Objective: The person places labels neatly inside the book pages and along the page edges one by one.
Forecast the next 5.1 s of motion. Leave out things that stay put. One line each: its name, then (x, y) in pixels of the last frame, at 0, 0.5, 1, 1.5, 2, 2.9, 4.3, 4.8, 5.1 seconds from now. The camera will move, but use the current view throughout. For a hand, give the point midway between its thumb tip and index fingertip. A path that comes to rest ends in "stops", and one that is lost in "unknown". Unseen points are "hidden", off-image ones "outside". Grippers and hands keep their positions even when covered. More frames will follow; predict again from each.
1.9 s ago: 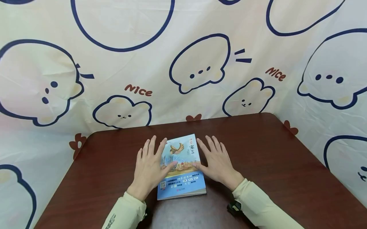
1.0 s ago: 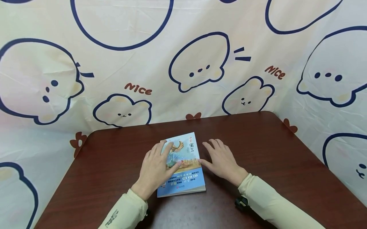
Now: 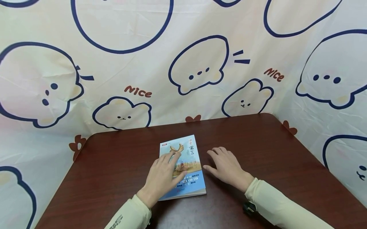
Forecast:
paperback book with blue illustrated cover: (181, 167) (181, 167) (181, 167) (181, 167) (181, 167) (180, 167) (175, 168) (169, 168) (164, 168)
left hand: (180, 163) (183, 169) (189, 177) (191, 185) (190, 188) (189, 181) (157, 170) (152, 166) (150, 166)
right hand: (203, 159) (203, 163) (203, 167) (205, 170) (204, 170) (203, 170) (198, 180) stops

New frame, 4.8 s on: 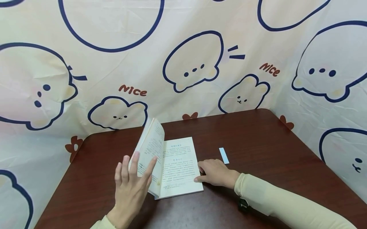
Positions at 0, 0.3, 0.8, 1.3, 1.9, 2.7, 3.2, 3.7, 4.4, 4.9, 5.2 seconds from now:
left hand: (147, 165) (146, 165) (147, 174) (152, 172) (157, 159) (158, 165) (159, 166) (161, 169) stops

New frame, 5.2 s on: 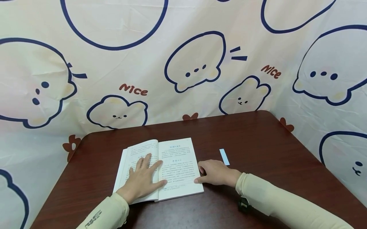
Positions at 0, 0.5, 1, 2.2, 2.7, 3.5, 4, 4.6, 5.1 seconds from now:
right hand: (195, 178) (197, 176) (203, 165) (217, 156) (218, 158) stops

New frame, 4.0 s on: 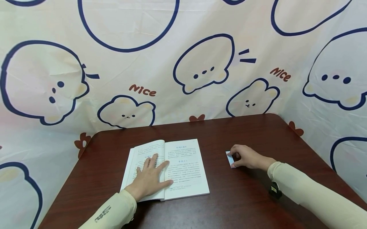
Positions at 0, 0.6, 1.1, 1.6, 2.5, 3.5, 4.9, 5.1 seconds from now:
right hand: (225, 161) (225, 161) (226, 161) (225, 158) (223, 154) (223, 155) stops

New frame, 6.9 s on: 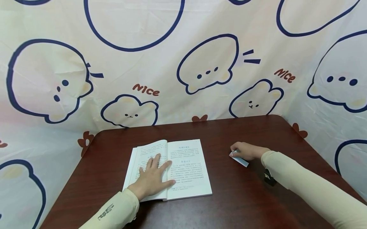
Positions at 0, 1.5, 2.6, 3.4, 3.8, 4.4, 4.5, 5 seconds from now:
single light blue sticky label: hidden (232, 152) (228, 152) (224, 149) (219, 147) (211, 146) (210, 146) (206, 144)
right hand: (229, 155) (228, 152) (222, 146) (218, 149) (215, 148) (207, 147) (207, 147) (203, 145)

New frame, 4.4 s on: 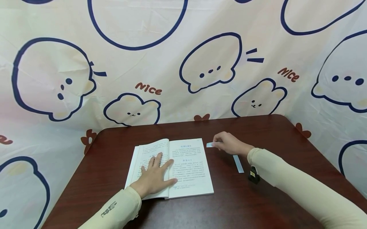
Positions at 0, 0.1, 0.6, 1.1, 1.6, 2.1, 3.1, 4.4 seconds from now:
single light blue sticky label: (213, 145) (212, 145) (208, 143) (204, 143) (203, 143) (202, 144) stops
right hand: (209, 146) (209, 146) (205, 145) (200, 145) (199, 144) (196, 146) stops

